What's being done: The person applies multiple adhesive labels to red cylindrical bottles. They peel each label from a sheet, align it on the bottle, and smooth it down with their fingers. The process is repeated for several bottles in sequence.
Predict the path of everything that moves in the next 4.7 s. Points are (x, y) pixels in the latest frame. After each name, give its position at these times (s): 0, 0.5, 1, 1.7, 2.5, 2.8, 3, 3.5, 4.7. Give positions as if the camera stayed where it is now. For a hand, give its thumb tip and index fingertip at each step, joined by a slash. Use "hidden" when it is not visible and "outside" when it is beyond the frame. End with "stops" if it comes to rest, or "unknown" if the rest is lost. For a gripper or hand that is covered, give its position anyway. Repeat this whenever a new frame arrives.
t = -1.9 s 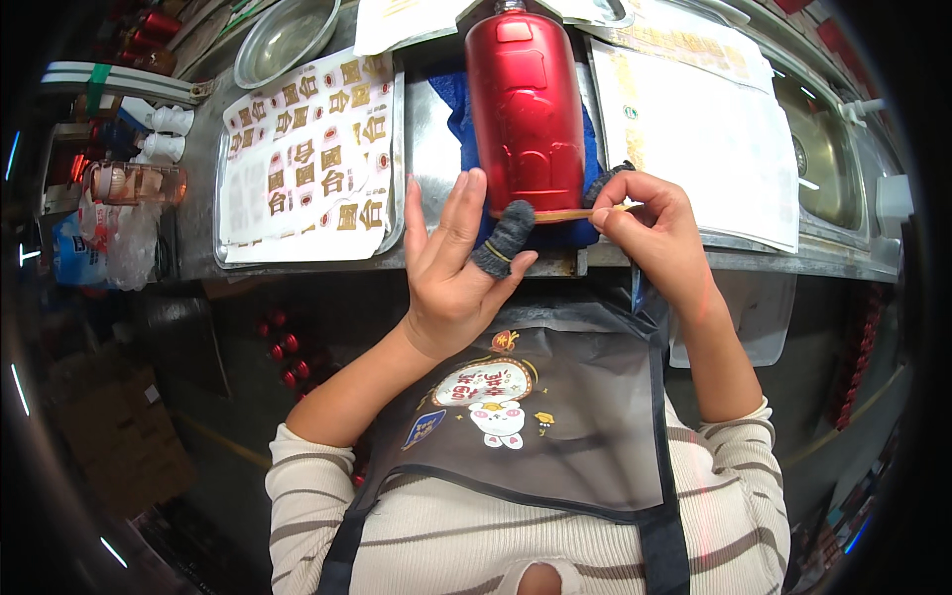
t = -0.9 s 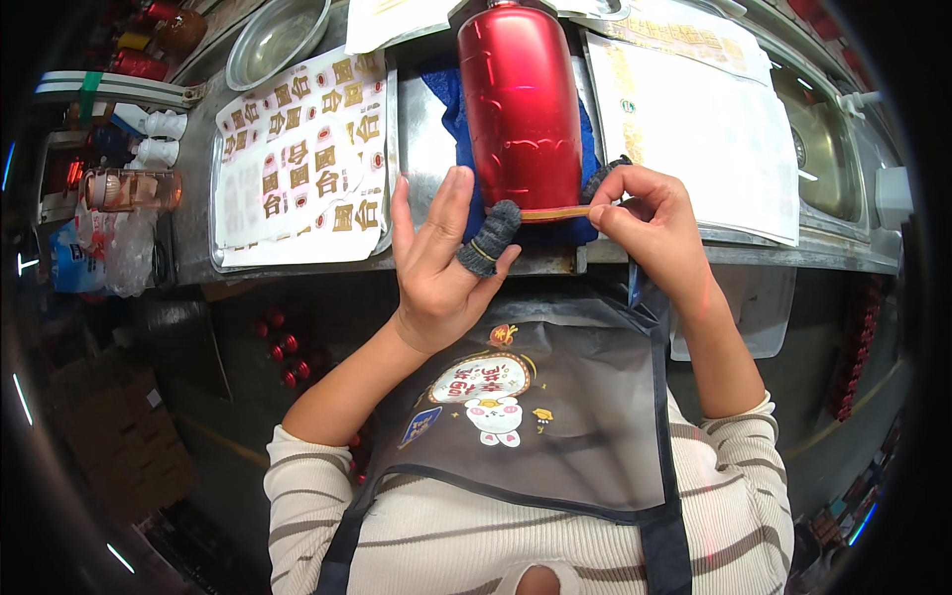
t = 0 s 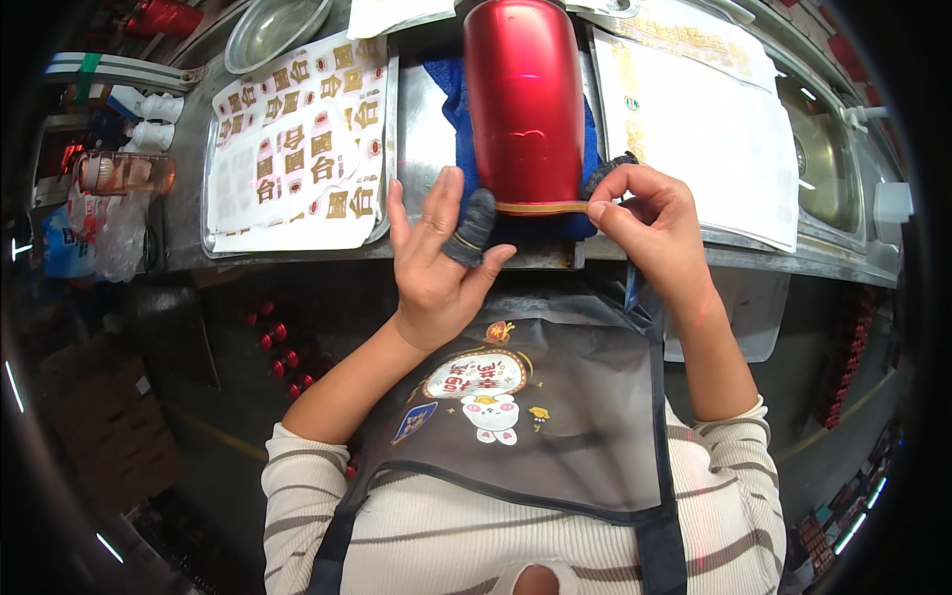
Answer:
thin gold strip label: (538, 208) (553, 201) (535, 211) (548, 208) (538, 208) (545, 207) (547, 206) (544, 208) (507, 208)
dark blue scraper card: (631, 286) (632, 278) (634, 307) (634, 287) (630, 285) (626, 293) (622, 285) (609, 283) (585, 294)
left hand: (502, 250)/(485, 213) (550, 224)/(561, 193) (494, 252)/(477, 212) (504, 242)/(503, 213) (492, 243)/(487, 199) (492, 247)/(495, 214) (494, 240)/(513, 204) (536, 209)/(532, 151) (513, 228)/(539, 191)
right hand: (592, 209)/(592, 214) (590, 207)/(592, 208) (594, 228)/(596, 229) (604, 208)/(605, 213) (591, 209)/(592, 214) (594, 209)/(599, 215) (592, 202)/(598, 211) (574, 205)/(580, 210) (565, 220)/(564, 185)

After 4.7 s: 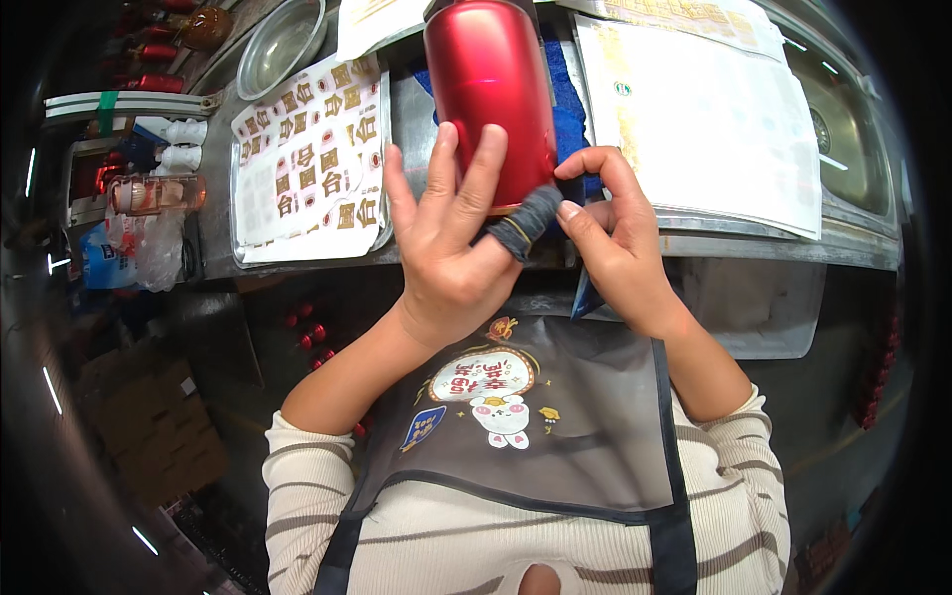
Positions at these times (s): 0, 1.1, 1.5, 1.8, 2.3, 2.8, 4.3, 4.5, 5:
red bottle: (491, 101) (492, 96) (494, 94) (504, 91) (501, 101) (485, 124) (526, 106) (534, 114) (524, 106)
thin gold strip label: (503, 210) (525, 199) (519, 202) (522, 204) (520, 210) (508, 239) (538, 229) (544, 237) (539, 230)
square gold seal label: hidden hidden hidden hidden hidden hidden (588, 75) (589, 54) (502, 96)
dark blue scraper card: (588, 293) (607, 292) (600, 266) (589, 282) (723, 133) (767, 69) (731, 153) (745, 138) (678, 137)
left hand: (514, 229)/(531, 190) (523, 240)/(527, 217) (503, 196)/(477, 132) (519, 196)/(490, 121) (512, 216)/(433, 121) (525, 232)/(429, 127) (546, 221)/(503, 114) (549, 230)/(500, 111) (537, 234)/(467, 98)
right hand: (562, 218)/(559, 181) (598, 214)/(585, 190) (578, 244)/(559, 222) (575, 259)/(544, 238) (536, 266)/(526, 239) (738, 33)/(739, 8) (620, 63)/(642, 55) (624, 51)/(634, 39) (510, 68)/(547, 62)

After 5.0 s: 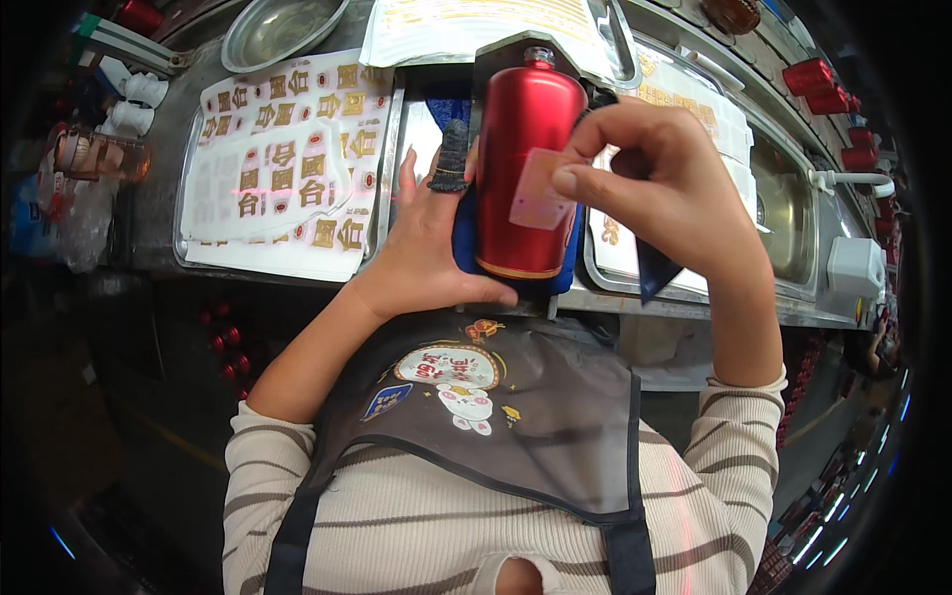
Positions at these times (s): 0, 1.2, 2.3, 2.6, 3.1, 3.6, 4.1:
red bottle: (528, 167) (537, 174) (539, 175) (538, 181) (538, 184) stops
thin gold strip label: (519, 274) (526, 288) (523, 284) (523, 288) (519, 294) stops
square gold seal label: (541, 190) (770, 160) (576, 208) (545, 170) (544, 175) (549, 177) (552, 177)
dark blue scraper card: (656, 269) (777, 219) (686, 302) (636, 238) (592, 281) (594, 292) (592, 295)
left hand: (513, 273)/(480, 144) (483, 183)/(473, 171) (488, 168)/(476, 172) (510, 175)/(494, 160) (535, 193)/(511, 150) (533, 203)/(514, 158) (536, 205)/(516, 152)
right hand: (560, 175)/(582, 171) (771, 169)/(772, 172) (594, 205)/(617, 193) (556, 156)/(576, 143) (559, 185)/(603, 152) (559, 193)/(605, 147) (562, 195)/(607, 147)

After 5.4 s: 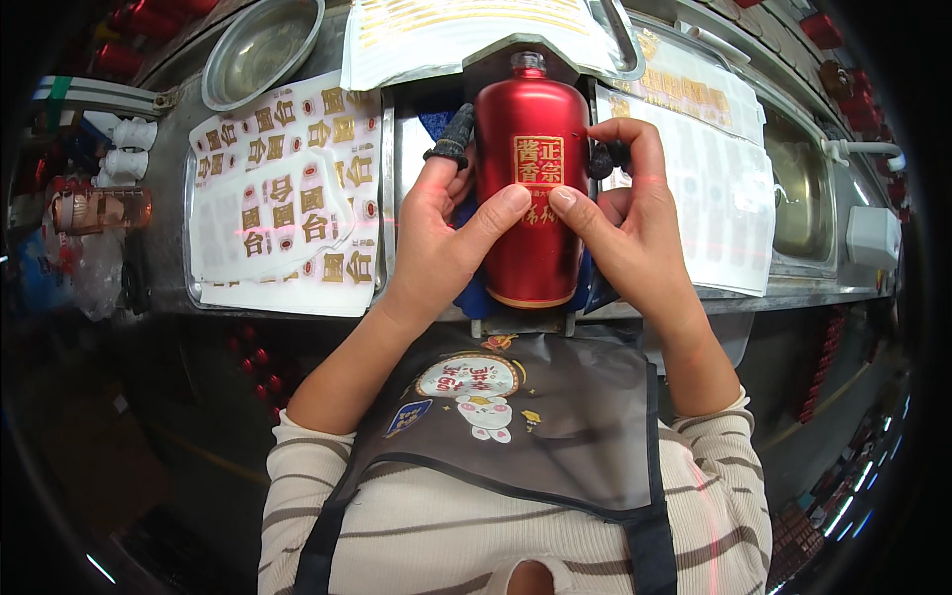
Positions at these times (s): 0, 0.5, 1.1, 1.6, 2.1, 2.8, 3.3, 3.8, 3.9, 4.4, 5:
square gold seal label: (537, 174) (544, 179) (555, 174) (544, 173) (557, 176) hidden hidden hidden hidden hidden hidden
gold 國台 label: hidden hidden hidden hidden hidden (267, 216) (247, 208) (221, 205) (223, 197) (300, 204) (542, 179)
dark blue scraper card: (599, 289) (635, 184) (549, 100) (613, 101) (608, 280) (655, 268) (655, 270) (611, 273) (605, 271) (602, 284) (601, 266)
left hand: (524, 190)/(501, 137) (539, 230)/(505, 172) (477, 198)/(499, 165) (475, 203)/(495, 170) (568, 279)/(532, 178) (281, 181)/(261, 181) (223, 201)/(200, 200) (200, 193)/(188, 202) (198, 189)/(188, 199) (290, 216)/(278, 180) (545, 121)/(544, 99)
right hand: (561, 186)/(592, 134) (632, 189)/(646, 139) (545, 146)/(544, 154) (577, 190)/(576, 177) (617, 257)/(618, 221) (631, 198)/(631, 187) (637, 198)/(631, 185) (574, 286)/(601, 181) (574, 276)/(587, 180) (574, 274)/(568, 203) (563, 202)/(591, 140)

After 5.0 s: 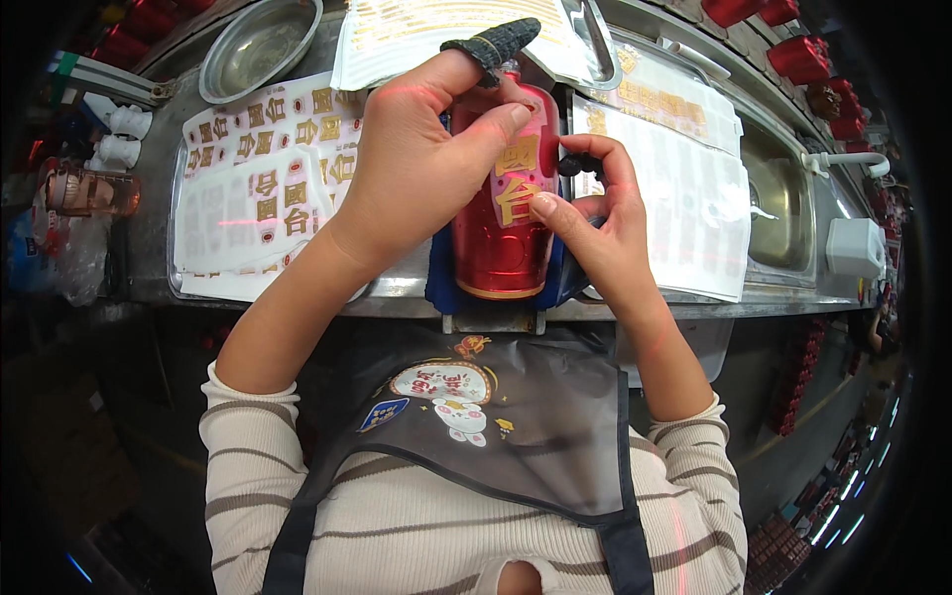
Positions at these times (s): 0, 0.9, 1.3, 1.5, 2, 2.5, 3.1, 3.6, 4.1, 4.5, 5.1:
dark blue scraper card: (574, 265) (567, 272) (573, 282) (566, 273) (565, 278) (566, 278) (585, 230) (570, 189) (559, 195) (563, 193) (581, 182)
left hand: (520, 114)/(520, 96) (504, 109)/(500, 88) (505, 113)/(502, 88) (505, 111)/(502, 84) (504, 107)/(502, 83) (508, 108)/(506, 84) (496, 146)/(460, 99) (513, 137)/(490, 103) (502, 120)/(494, 93) (507, 114)/(496, 93) (511, 107)/(504, 98)
right hand: (536, 198)/(565, 146) (522, 204)/(563, 150) (528, 209)/(564, 150) (520, 208)/(563, 148) (526, 207)/(564, 150) (525, 209)/(564, 150) (553, 132)/(569, 101) (531, 105)/(526, 89) (533, 116)/(527, 105) (525, 106)/(533, 110) (543, 101)/(550, 93)

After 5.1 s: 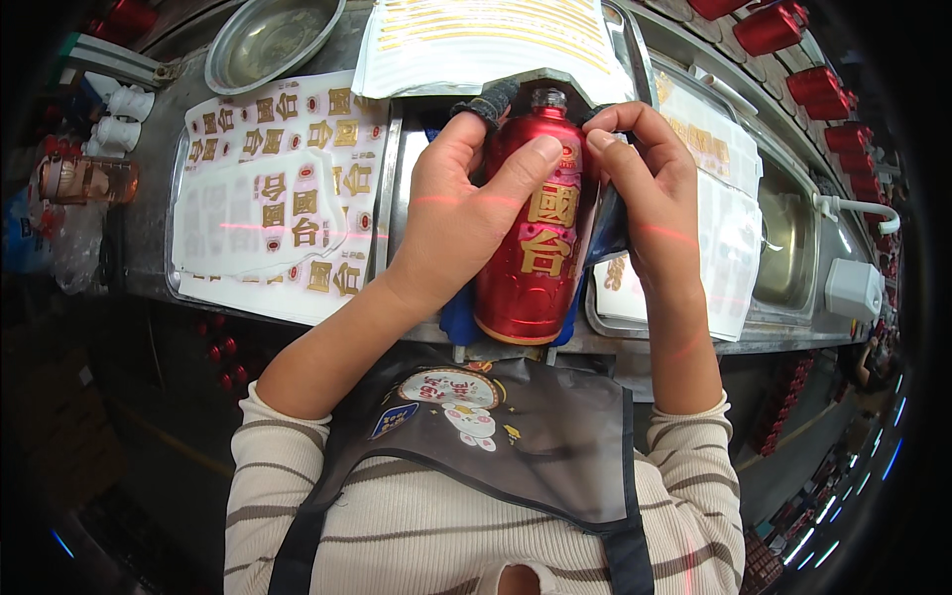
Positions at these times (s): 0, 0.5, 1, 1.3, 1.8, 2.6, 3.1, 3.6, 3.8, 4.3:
dark blue scraper card: (610, 229) (615, 240) (596, 242) (596, 248) (596, 240) (600, 233) (593, 247) (596, 252) (590, 246) (591, 242)
left hand: (552, 146)/(543, 131) (549, 152)/(532, 113) (542, 145)/(535, 127) (521, 161)/(514, 113) (550, 207)/(523, 166) (525, 146)/(524, 116) (550, 134)/(537, 114) (542, 152)/(528, 116) (542, 158)/(530, 108) (551, 152)/(533, 118)
right hand: (583, 141)/(590, 130) (589, 151)/(595, 132) (562, 157)/(581, 131) (572, 164)/(571, 144) (571, 146)/(576, 143) (583, 138)/(582, 117) (564, 156)/(573, 127) (576, 161)/(570, 150) (569, 152)/(570, 151) (575, 146)/(576, 138)

